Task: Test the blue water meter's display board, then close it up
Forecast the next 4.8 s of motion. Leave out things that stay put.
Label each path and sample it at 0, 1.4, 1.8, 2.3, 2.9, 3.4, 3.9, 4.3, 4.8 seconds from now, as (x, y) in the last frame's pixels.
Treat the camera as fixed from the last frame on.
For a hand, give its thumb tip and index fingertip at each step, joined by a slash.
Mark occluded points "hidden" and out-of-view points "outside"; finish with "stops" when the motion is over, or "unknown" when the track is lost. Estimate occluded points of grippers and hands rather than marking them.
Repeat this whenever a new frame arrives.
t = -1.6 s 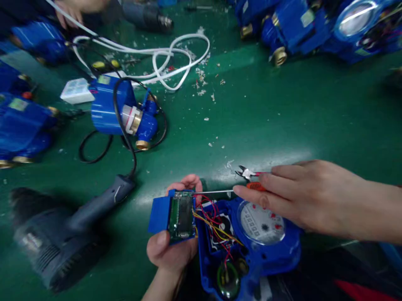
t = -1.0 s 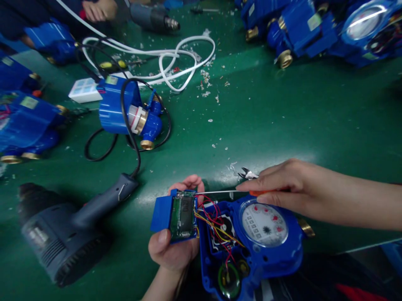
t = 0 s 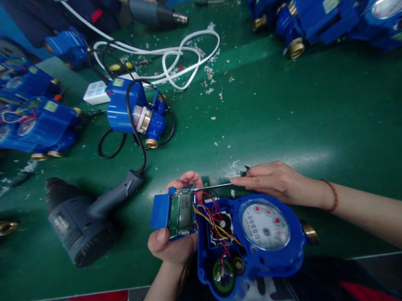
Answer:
orange-handled screwdriver: (234, 183) (237, 183) (232, 180) (230, 179) (229, 179) (232, 177) (229, 177) (234, 174) (190, 211)
left hand: (162, 232)/(182, 184) (170, 235)/(183, 187) (172, 237)/(181, 188) (170, 240)/(181, 189) (163, 236)/(178, 190) (154, 232)/(177, 188) (152, 224)/(178, 185) (153, 218)/(180, 183) (156, 210)/(181, 178)
right hand: (251, 189)/(231, 182) (262, 186)/(239, 179) (252, 181)/(233, 178) (249, 179)/(232, 176) (245, 180)/(227, 178) (248, 174)/(235, 177) (247, 179)/(228, 177) (247, 179)/(228, 171) (206, 191)/(195, 192)

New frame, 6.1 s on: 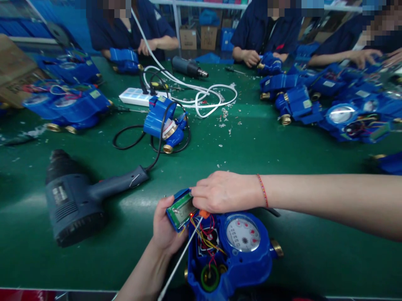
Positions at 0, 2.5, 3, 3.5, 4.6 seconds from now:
LCD display board in blue holder: (181, 210) hidden hidden (183, 214) (178, 224)
orange-handled screwdriver: (190, 238) (204, 221) (202, 221) (191, 224) (211, 172)
right hand: (199, 206)/(204, 205) (199, 224)/(205, 215) (201, 222)/(203, 214) (195, 219)/(199, 213) (220, 176)/(215, 171)

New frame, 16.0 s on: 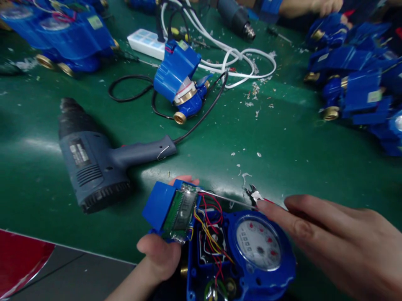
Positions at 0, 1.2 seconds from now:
orange-handled screwdriver: (254, 207) (248, 186)
left hand: (139, 235)/(183, 172) (135, 209)/(196, 179)
right hand: (299, 235)/(263, 208) (262, 194)/(247, 185)

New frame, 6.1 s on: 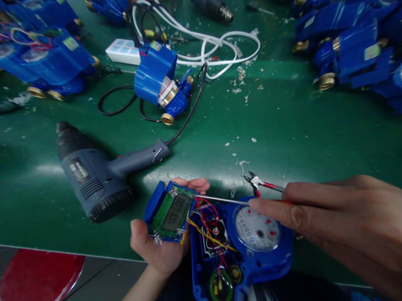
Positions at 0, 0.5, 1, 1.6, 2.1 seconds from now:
left hand: (131, 218)/(175, 183) (142, 211)/(185, 184) (142, 210)/(188, 184) (141, 207)/(191, 182) (144, 214)/(176, 181)

